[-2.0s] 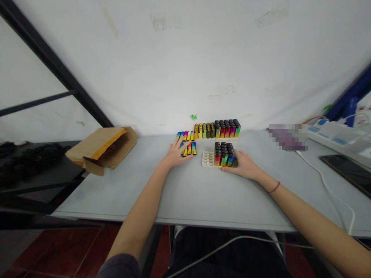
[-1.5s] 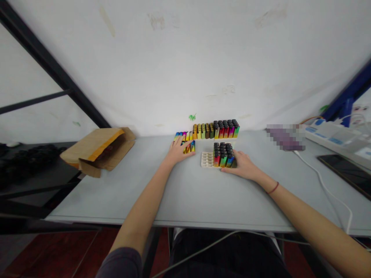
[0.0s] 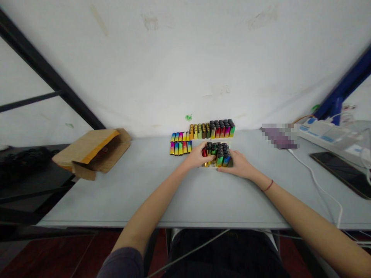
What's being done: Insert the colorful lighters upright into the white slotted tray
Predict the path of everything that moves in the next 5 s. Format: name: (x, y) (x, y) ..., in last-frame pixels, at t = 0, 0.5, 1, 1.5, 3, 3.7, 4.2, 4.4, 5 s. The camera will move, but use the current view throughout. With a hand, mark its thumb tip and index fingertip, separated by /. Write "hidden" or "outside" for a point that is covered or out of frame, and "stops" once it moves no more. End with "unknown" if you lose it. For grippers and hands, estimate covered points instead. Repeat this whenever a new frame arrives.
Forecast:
white slotted tray: (215, 162) (215, 160) (230, 154) (234, 154) (234, 154) (234, 154) (234, 154) (237, 153) (240, 158)
bunch of colorful lighters: (208, 152) (200, 151) (182, 164) (185, 163) (183, 164) (183, 163) (186, 161) (180, 161) (180, 161)
left hand: (214, 158)/(212, 148) (202, 144)/(199, 143) (190, 158)/(185, 158) (186, 160)/(183, 159) (180, 170)/(182, 160) (184, 169)/(186, 157) (197, 168)/(195, 148) (230, 166)/(226, 143) (245, 156)/(245, 142)
right hand: (216, 169)/(220, 154) (216, 168)/(221, 153) (232, 162)/(236, 153) (185, 181)/(182, 162) (188, 171)/(185, 161) (190, 168)/(187, 161) (241, 147)/(251, 131) (240, 155)/(253, 129) (242, 162)/(237, 144)

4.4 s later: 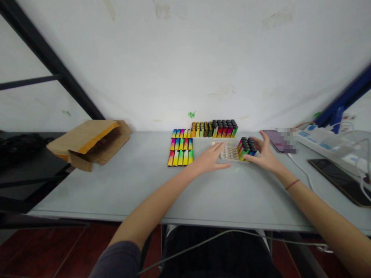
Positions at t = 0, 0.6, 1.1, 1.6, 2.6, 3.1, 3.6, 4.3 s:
bunch of colorful lighters: (243, 148) (243, 146) (242, 147) (240, 145) (188, 137) (182, 135) stops
left hand: (230, 166)/(227, 143) (246, 157)/(246, 143) (245, 155)/(244, 144) (245, 151)/(241, 143) (195, 133)/(194, 134) (184, 132)/(184, 135) (183, 131)/(182, 132) (182, 136)/(184, 131)
right hand: (241, 156)/(256, 131) (242, 163)/(238, 145) (241, 163)/(237, 150) (240, 163)/(237, 146) (183, 146)/(189, 128) (182, 136)/(184, 133) (183, 141)/(184, 137) (186, 138)/(181, 134)

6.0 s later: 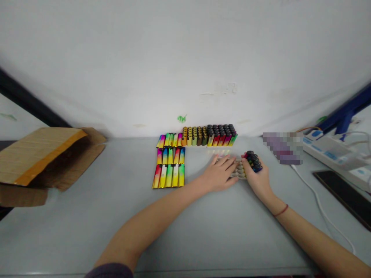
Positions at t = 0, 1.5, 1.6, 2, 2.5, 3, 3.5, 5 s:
white slotted tray: (239, 169) (230, 172) stops
bunch of colorful lighters: (253, 161) (178, 157) (177, 157) (178, 155) (180, 156) (175, 155) (176, 156) (172, 156)
left hand: (239, 179)/(238, 164) (166, 152)/(167, 149) (166, 152)/(166, 148) (170, 153)/(173, 146) (175, 155)/(175, 147) (176, 156)/(175, 147) (167, 151)/(166, 141) (206, 156)/(207, 149)

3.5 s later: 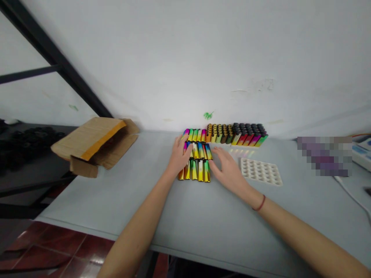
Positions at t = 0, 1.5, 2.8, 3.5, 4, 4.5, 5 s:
white slotted tray: (261, 171) (261, 171) (260, 140) (245, 141) stops
white slotted tray of black-capped lighters: (249, 136) (252, 141) (256, 173) stops
bunch of colorful lighters: hidden hidden hidden hidden (231, 162) (229, 160) (225, 156)
left hand: (191, 145)/(189, 136) (229, 154)/(230, 146) (242, 187)/(239, 163) (241, 184)/(243, 160) (237, 173)/(234, 153) (238, 167)/(234, 150) (233, 157)/(227, 147)
right hand: (211, 160)/(209, 152) (254, 152)/(261, 151) (264, 147)/(260, 143) (270, 192)/(259, 166) (254, 185)/(256, 159) (253, 185)/(255, 161) (253, 185)/(254, 162)

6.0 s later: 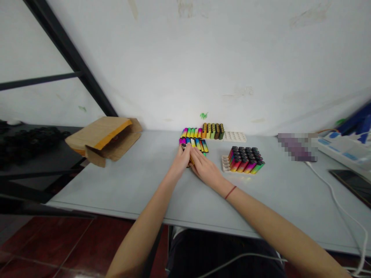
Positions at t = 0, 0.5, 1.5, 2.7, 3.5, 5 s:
left hand: (190, 142)/(192, 145) (192, 149)/(187, 144) (192, 173)/(190, 157) (196, 169)/(194, 152) (199, 171)/(196, 150) (182, 139)/(184, 135)
right hand: (191, 163)/(185, 150) (195, 161)/(192, 149) (197, 167)/(195, 151) (199, 168)/(199, 150) (200, 150)/(196, 144) (209, 141)/(203, 141)

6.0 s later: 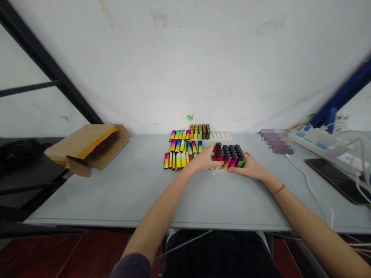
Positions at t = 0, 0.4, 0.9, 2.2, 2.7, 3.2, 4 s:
bunch of colorful lighters: (217, 152) (218, 155) (218, 151) (179, 132) (183, 134) stops
left hand: (223, 164)/(221, 149) (221, 163)/(220, 152) (221, 158)/(219, 145) (186, 131)/(183, 130) (190, 131)/(185, 131) (188, 130)/(180, 130) (180, 134)/(180, 131)

